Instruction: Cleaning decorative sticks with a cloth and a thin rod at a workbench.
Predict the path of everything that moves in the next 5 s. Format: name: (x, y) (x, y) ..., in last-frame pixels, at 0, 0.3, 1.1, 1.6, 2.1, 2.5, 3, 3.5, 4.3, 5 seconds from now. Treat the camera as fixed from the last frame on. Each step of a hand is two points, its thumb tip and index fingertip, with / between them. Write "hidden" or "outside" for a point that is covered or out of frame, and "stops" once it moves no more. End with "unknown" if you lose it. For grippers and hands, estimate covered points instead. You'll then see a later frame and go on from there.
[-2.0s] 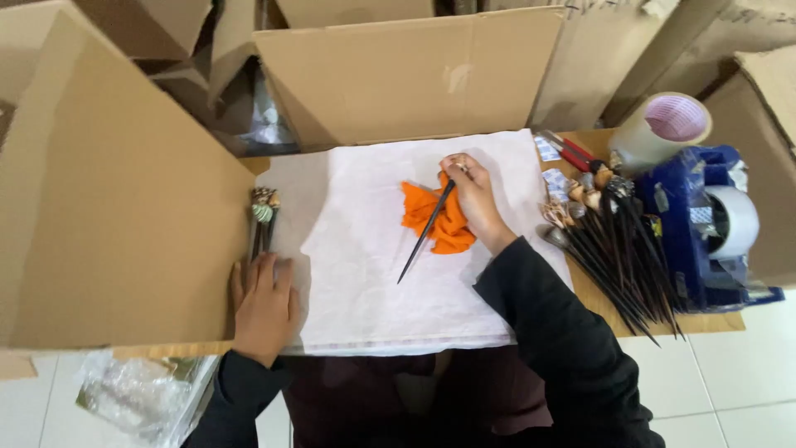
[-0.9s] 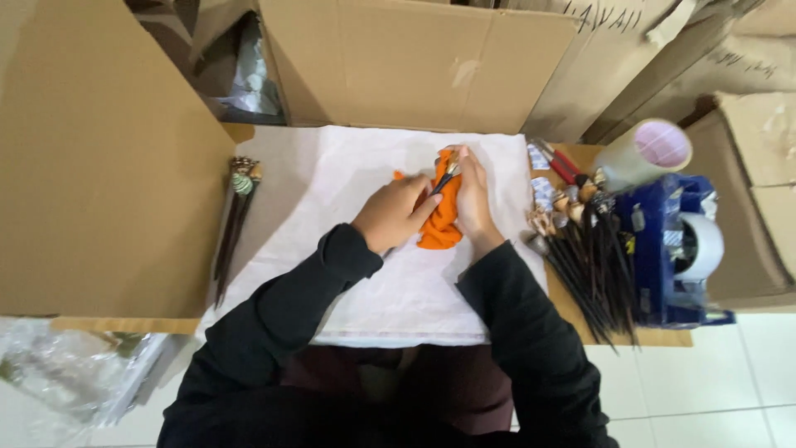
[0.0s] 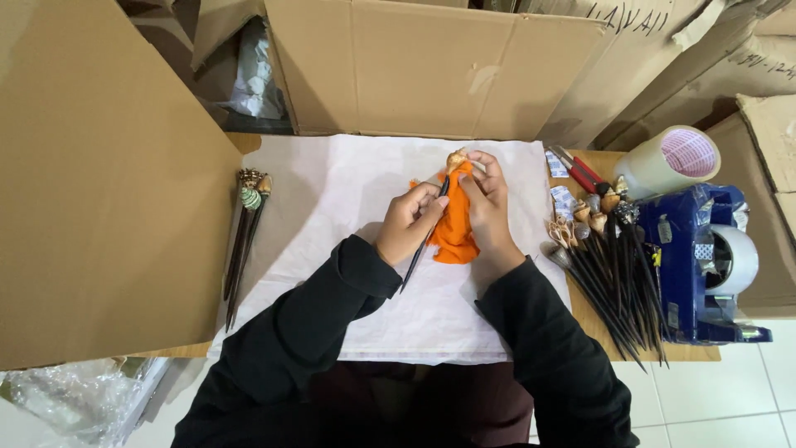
black stick with tan shell top: (433, 218) (437, 213) (440, 211) (440, 206) (441, 204) (434, 210) (435, 212) (434, 202) (442, 201) (445, 206)
left hand: (444, 196)/(444, 204) (445, 204)/(456, 205) (448, 206)/(458, 205) (448, 205)/(457, 203) (449, 207)/(453, 201) (449, 207)/(454, 193) (449, 209)/(453, 195) (444, 204)/(450, 191) (443, 201)/(453, 212) (448, 207)/(448, 227)
right hand: (460, 174)/(466, 158) (469, 177)/(458, 165) (473, 178)/(460, 172) (472, 181)/(458, 170) (478, 156)/(465, 159) (474, 167)/(455, 170) (477, 167)/(461, 167) (490, 164)/(462, 164) (478, 160)/(458, 167) (481, 171)/(462, 173)

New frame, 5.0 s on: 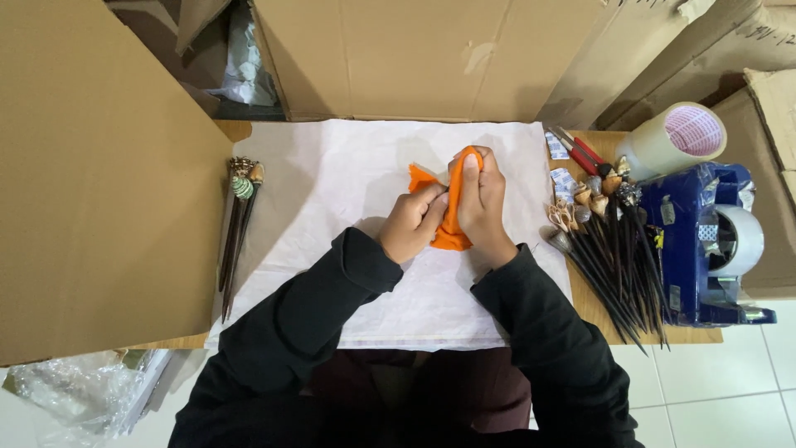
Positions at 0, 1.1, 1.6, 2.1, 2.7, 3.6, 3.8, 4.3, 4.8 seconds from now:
black stick with tan shell top: (442, 193) (441, 186) (440, 189) (439, 189) (419, 212) (430, 191) (431, 190) (431, 190) (440, 187)
left hand: (444, 194)/(445, 214) (436, 184)/(445, 198) (446, 193)/(451, 195) (443, 190)/(448, 190) (440, 186)/(449, 182) (439, 187)/(445, 190) (435, 193)/(439, 196) (430, 180)/(438, 198) (441, 188)/(450, 193)
right hand: (477, 155)/(458, 158) (472, 148)/(447, 150) (466, 151)/(454, 162) (462, 152)/(453, 157) (455, 158)/(447, 158) (451, 163)/(455, 143) (442, 170)/(449, 147) (445, 172)/(448, 143) (460, 160)/(464, 138)

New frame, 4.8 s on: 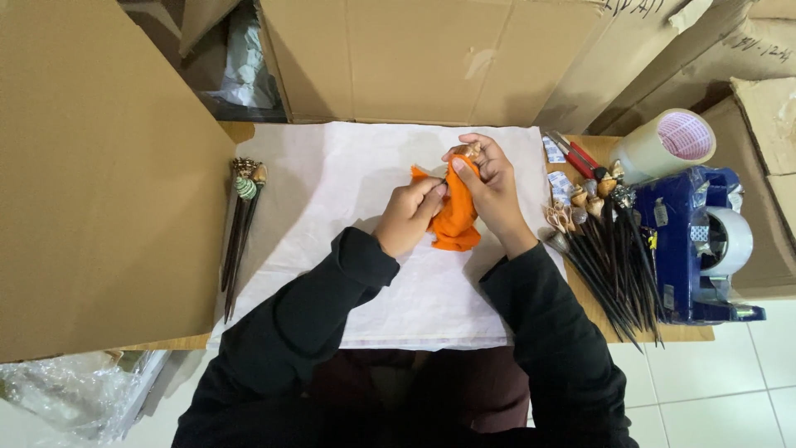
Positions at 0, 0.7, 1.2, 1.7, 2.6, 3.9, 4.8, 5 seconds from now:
black stick with tan shell top: (439, 187) (441, 205) (439, 199) (418, 190) (439, 189) (424, 192) (439, 188) (438, 189)
left hand: (440, 188)/(449, 193) (444, 197)/(456, 207) (439, 192)/(449, 204) (420, 172)/(429, 183) (440, 187)/(445, 201) (430, 175)/(437, 188) (439, 186)/(444, 200) (438, 185)/(443, 201)
right hand: (459, 160)/(463, 139) (467, 155)/(455, 147) (466, 161)/(453, 146) (481, 158)/(493, 147) (469, 162)/(463, 144) (467, 158)/(457, 150) (465, 151)/(475, 140) (462, 155)/(459, 149)

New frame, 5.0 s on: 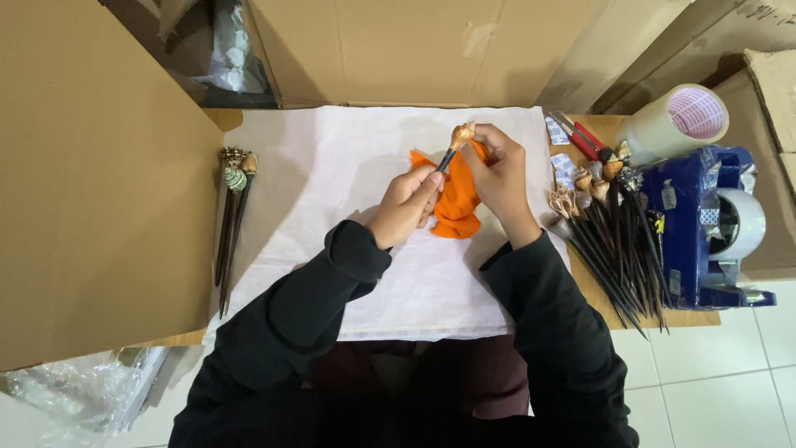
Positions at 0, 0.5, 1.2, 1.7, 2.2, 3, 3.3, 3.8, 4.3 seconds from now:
black stick with tan shell top: (437, 178) (440, 180) (425, 176) (416, 179) (415, 178) (402, 123) (402, 116) (394, 85) (418, 85)
left hand: (436, 174)/(442, 190) (437, 178)/(448, 192) (426, 164)/(441, 177) (422, 160)/(441, 167) (423, 161)/(440, 168) (414, 154)/(408, 133) (430, 157)/(435, 140) (411, 147)/(428, 130) (415, 149)/(433, 126)
right hand: (461, 142)/(458, 136) (471, 141)/(456, 151) (476, 143)/(463, 129) (467, 136)/(470, 149) (460, 137)/(453, 130) (446, 145)/(440, 145) (439, 152)/(433, 150) (432, 160)/(435, 154) (430, 160)/(426, 154)

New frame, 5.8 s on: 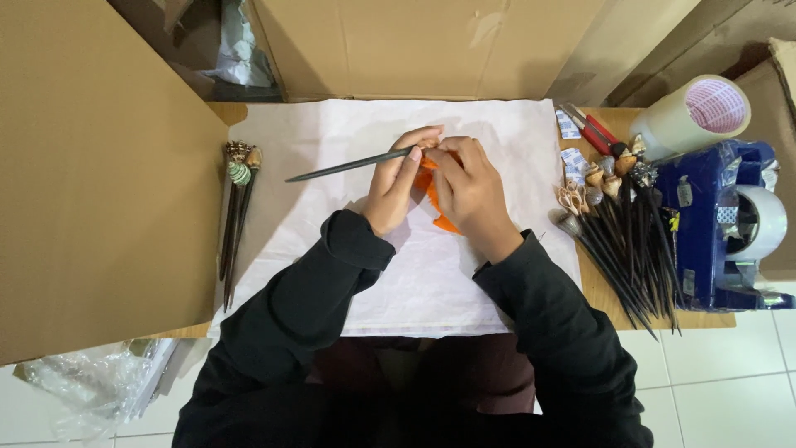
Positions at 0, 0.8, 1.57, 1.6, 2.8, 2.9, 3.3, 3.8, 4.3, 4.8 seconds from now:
black stick with tan shell top: (367, 162) (384, 171) (418, 198) (417, 198) (423, 199) (419, 197) (411, 193) (424, 181) (421, 176) (414, 199)
orange cloth: (434, 189) (431, 187) (448, 184) (448, 184) (455, 192) (455, 191) (457, 184) (450, 190) (448, 191) (451, 184)
left hand: (418, 148)/(440, 132) (419, 152)/(436, 134) (435, 164)/(447, 139) (435, 164)/(446, 139) (437, 167)/(440, 131) (433, 161)/(436, 127) (419, 152)/(420, 122) (425, 156)/(438, 134) (425, 152)/(435, 142) (446, 167)/(453, 161)
right hand: (442, 159)/(430, 157) (436, 163)/(430, 163) (436, 165)/(448, 147) (435, 166)/(447, 146) (454, 148)/(451, 128) (457, 152)/(458, 127) (462, 135)/(462, 127) (443, 148)/(444, 135) (449, 140)/(444, 124) (448, 145)/(433, 123)

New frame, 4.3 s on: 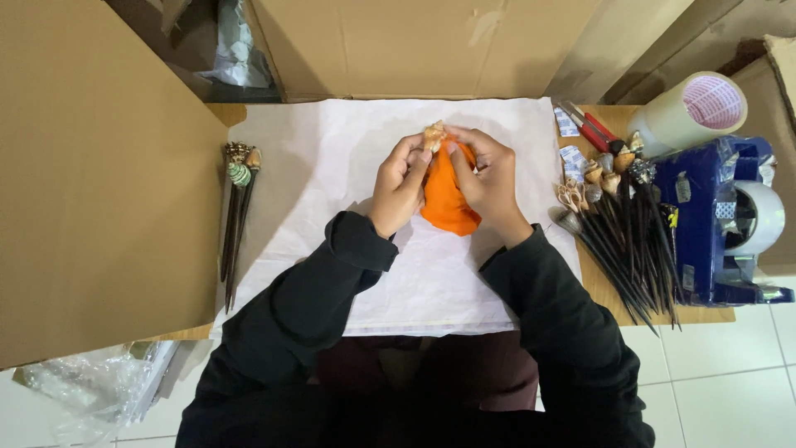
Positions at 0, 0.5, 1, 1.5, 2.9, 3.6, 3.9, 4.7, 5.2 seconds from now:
black stick with tan shell top: (420, 177) (414, 200) (419, 206) (420, 202) (416, 201) (423, 189) (428, 189) (427, 178) (428, 175)
orange cloth: (448, 192) (451, 185) (461, 188) (465, 186) (455, 183) (454, 194) (449, 189) (460, 180) (456, 187)
left hand: (425, 153)/(434, 143) (446, 167)/(452, 161) (445, 173)/(459, 164) (444, 164)/(465, 167) (418, 137)/(436, 171) (428, 151)/(438, 174) (430, 156)/(440, 182) (434, 162)/(441, 156) (440, 166)/(446, 170)
right hand: (448, 141)/(443, 125) (448, 146)/(433, 124) (452, 148)/(440, 131) (481, 124)/(467, 127) (461, 138)/(435, 126) (433, 164)/(422, 144) (436, 155)/(435, 148) (468, 126)/(454, 129) (443, 158)/(443, 134)

